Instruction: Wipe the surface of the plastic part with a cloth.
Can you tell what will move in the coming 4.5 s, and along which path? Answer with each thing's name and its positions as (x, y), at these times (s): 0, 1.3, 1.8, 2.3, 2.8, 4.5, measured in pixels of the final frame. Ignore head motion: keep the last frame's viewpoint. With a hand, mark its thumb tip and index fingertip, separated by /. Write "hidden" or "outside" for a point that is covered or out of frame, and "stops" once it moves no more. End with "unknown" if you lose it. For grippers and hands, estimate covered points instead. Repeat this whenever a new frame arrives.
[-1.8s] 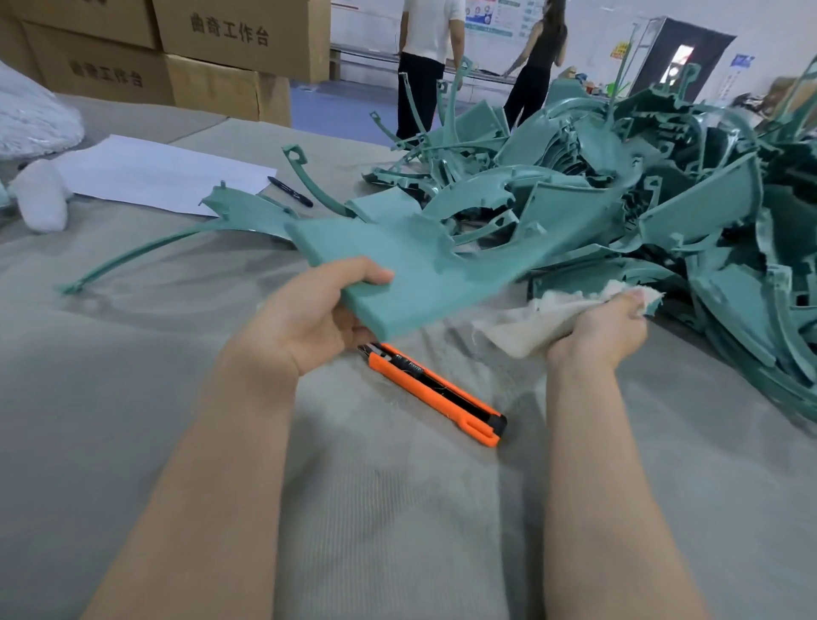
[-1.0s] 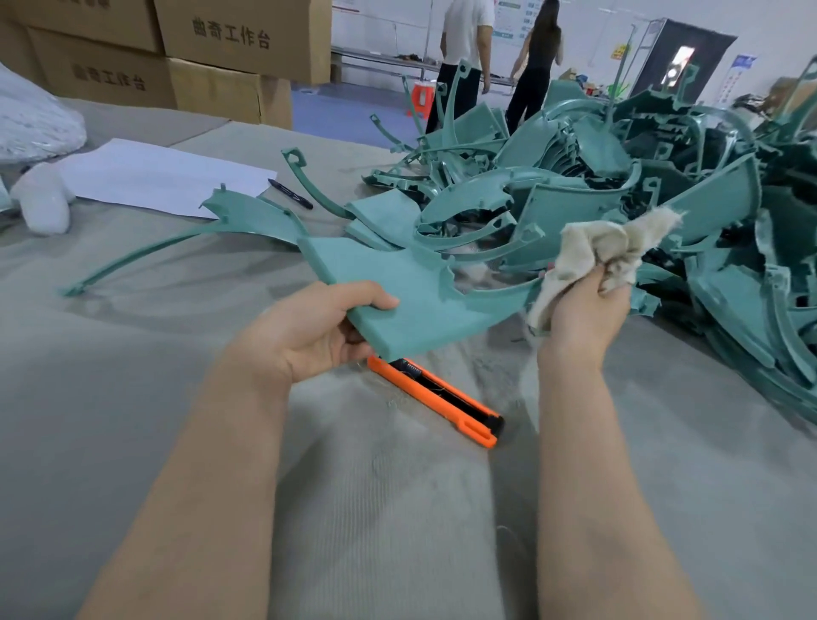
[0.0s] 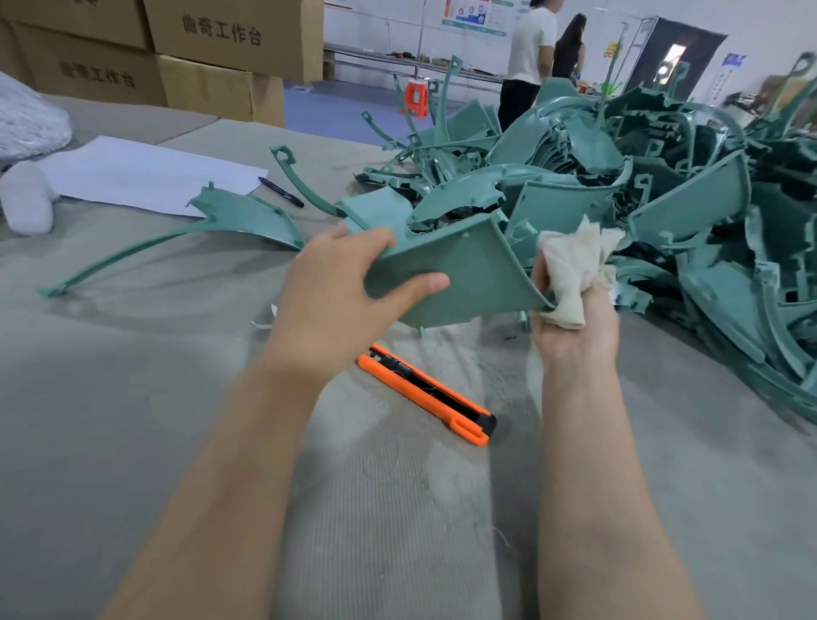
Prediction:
teal curved plastic part: (460, 271) (371, 194) (372, 247) (380, 270) (372, 292) (386, 277)
off-white cloth: (574, 266) (418, 275) (459, 214) (402, 152) (479, 253) (546, 253)
left hand: (454, 276)/(399, 269) (301, 194)/(386, 204) (349, 223)/(360, 207) (375, 232)/(386, 217) (361, 260)/(374, 241) (347, 261)/(383, 250)
right hand: (565, 269)/(569, 257) (329, 265)/(325, 229) (484, 194)/(497, 179) (432, 161)/(407, 188) (536, 221)/(493, 251) (590, 239)/(560, 220)

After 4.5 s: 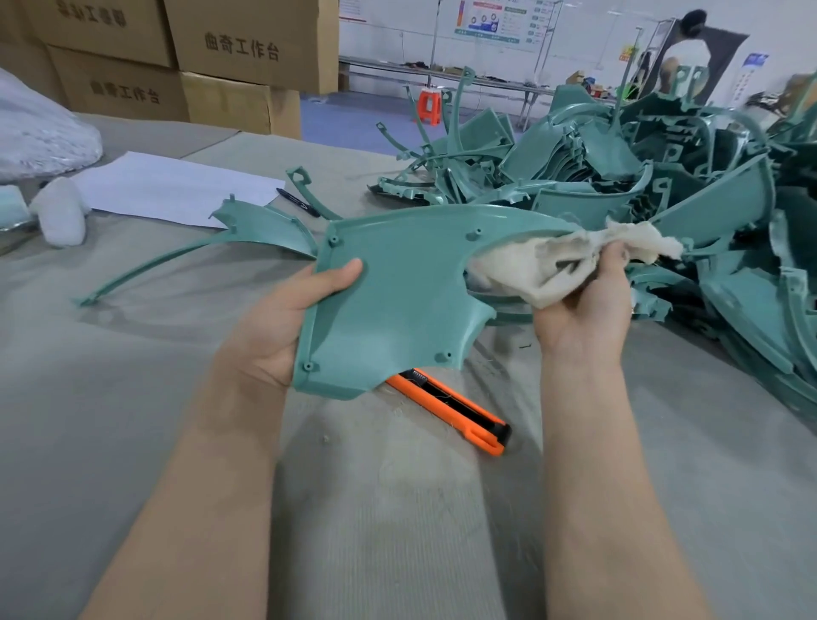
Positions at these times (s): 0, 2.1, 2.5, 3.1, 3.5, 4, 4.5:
teal curved plastic part: (402, 288) (437, 270) (476, 303) (463, 307) (402, 271) (356, 236) (354, 244)
off-white cloth: (562, 262) hidden hidden (438, 224) (499, 194) (405, 210) (407, 243)
left hand: (364, 272)/(399, 261) (413, 294)/(435, 289) (448, 300)/(471, 302) (433, 279)/(443, 267) (367, 231)/(406, 238) (305, 212)/(391, 206) (280, 209)/(370, 208)

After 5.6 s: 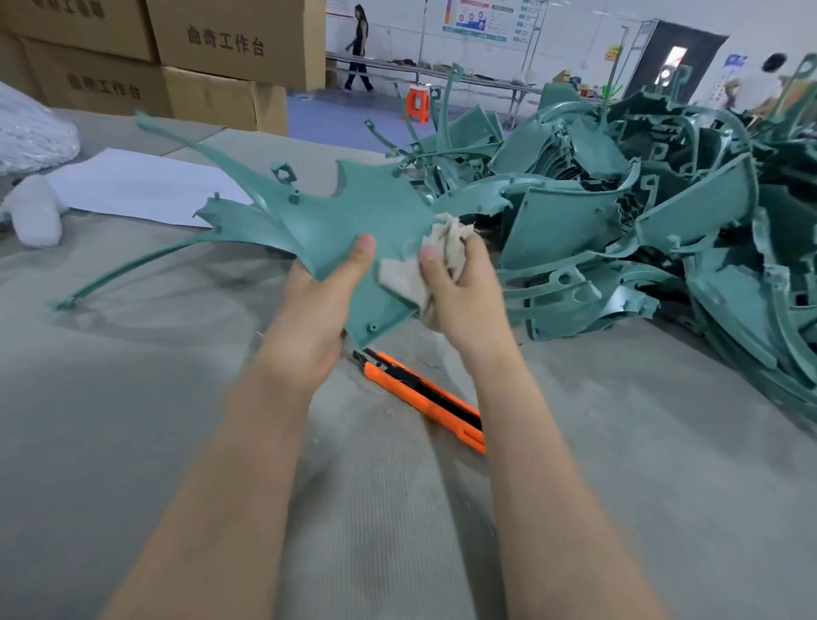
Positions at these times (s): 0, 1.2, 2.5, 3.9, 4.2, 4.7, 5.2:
teal curved plastic part: (357, 230) (314, 191) (464, 193) (352, 173) (359, 207) (425, 205) (378, 249)
off-white cloth: (428, 262) (412, 234) (456, 294) (358, 332) (396, 314) (429, 239) (428, 215)
left hand: (370, 239)/(367, 218) (273, 201)/(313, 179) (430, 211)/(476, 209) (315, 218)/(351, 221) (318, 231)/(331, 218) (370, 238)/(390, 219) (343, 227)/(375, 226)
right hand: (428, 239)/(428, 247) (416, 230)/(383, 262) (468, 203)/(412, 202) (345, 293)/(338, 298) (390, 278)/(369, 275) (387, 265)/(379, 225) (423, 226)/(442, 188)

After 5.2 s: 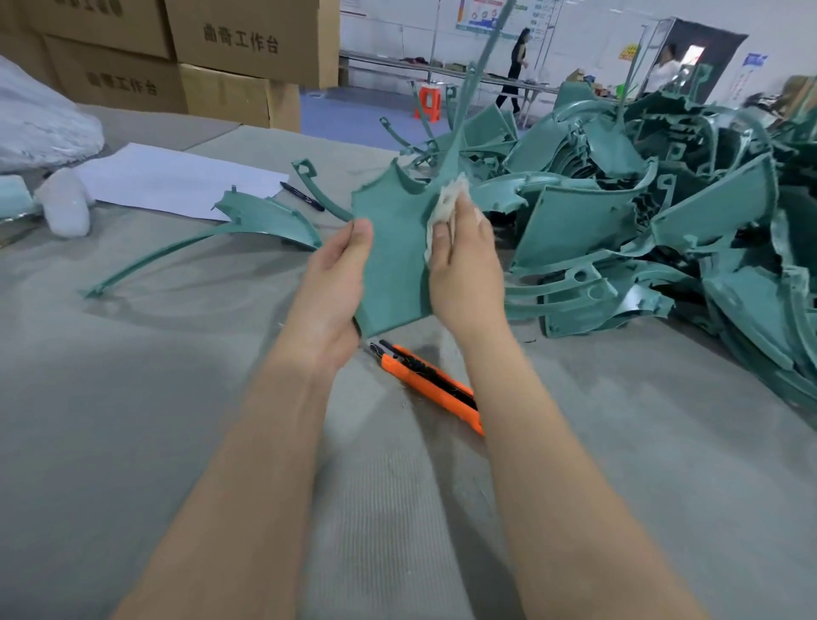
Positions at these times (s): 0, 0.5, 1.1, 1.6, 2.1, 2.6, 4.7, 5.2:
teal curved plastic part: (398, 243) (400, 224) (403, 270) (409, 271) (417, 273) (393, 267) (328, 164) hidden
off-white cloth: (447, 211) (468, 263) (574, 259) (523, 253) (566, 257) (581, 259) (411, 265) hidden
left hand: (365, 221)/(396, 220) (423, 238)/(418, 224) (397, 264)/(397, 248) (397, 273)/(402, 257) (394, 278)/(403, 268) (368, 284)/(380, 262) (241, 126)/(219, 86) unknown
right hand: (442, 221)/(461, 184) (454, 251)/(436, 270) (605, 249)/(586, 242) (529, 247)/(523, 239) (594, 242)/(583, 237) (605, 238)/(590, 237) (439, 230)/(408, 248) unknown

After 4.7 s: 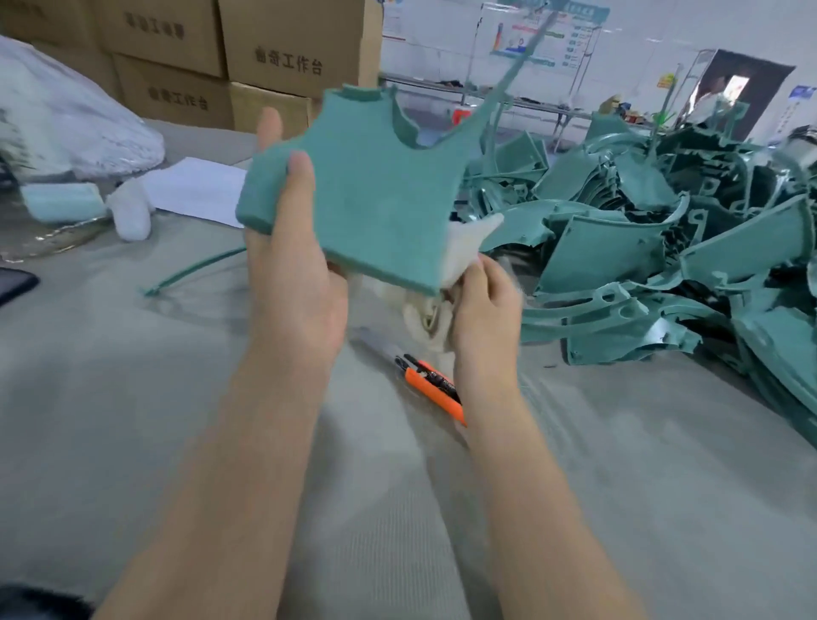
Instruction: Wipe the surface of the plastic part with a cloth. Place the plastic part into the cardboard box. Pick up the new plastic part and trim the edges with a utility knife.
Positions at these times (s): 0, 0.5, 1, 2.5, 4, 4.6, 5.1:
off-white cloth: (440, 288) hidden hidden (521, 362) stops
teal curved plastic part: hidden hidden hidden (452, 272) (337, 223) (355, 242) (401, 273)
orange utility knife: (434, 387) (434, 387) (434, 387) (434, 387) (477, 354) (502, 322) (582, 282)
right hand: (467, 254)/(437, 269) outside unknown

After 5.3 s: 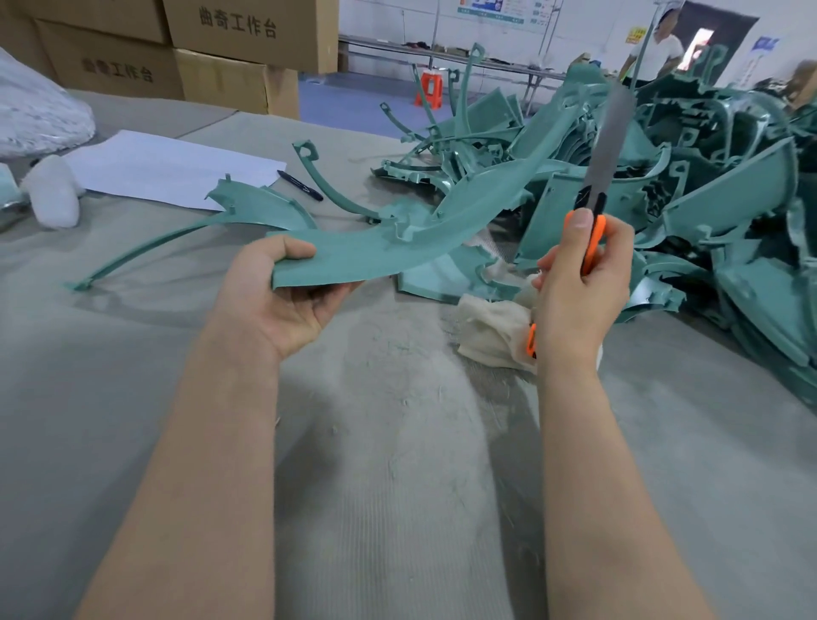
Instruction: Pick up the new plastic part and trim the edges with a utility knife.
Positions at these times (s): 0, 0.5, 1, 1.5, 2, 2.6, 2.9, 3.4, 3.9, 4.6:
teal curved plastic part: (377, 249) (381, 260) (382, 267) (382, 274) (381, 269) (314, 200) (344, 203) (391, 225) (379, 221) (378, 233)
orange utility knife: (587, 240) (566, 245) (584, 241) (559, 244) (559, 246) (418, 277) (419, 288) (492, 262) (487, 259) (451, 273)
left hand: (318, 256)/(333, 245) (339, 272)/(355, 265) (336, 279)/(349, 272) (330, 286)/(344, 280) (329, 276)/(340, 270) (311, 213)/(313, 207) (334, 219)/(339, 209) (369, 247)/(379, 235) (348, 240)/(355, 235) (364, 244)/(371, 231)
right hand: (584, 205)/(568, 224) (567, 205)/(549, 260) (593, 201)/(566, 262) (560, 204)/(555, 271) (564, 204)/(547, 270) (387, 257)/(418, 303) (381, 277)/(432, 313) (468, 239)/(489, 294) (462, 234)/(480, 285) (418, 250)/(459, 299)

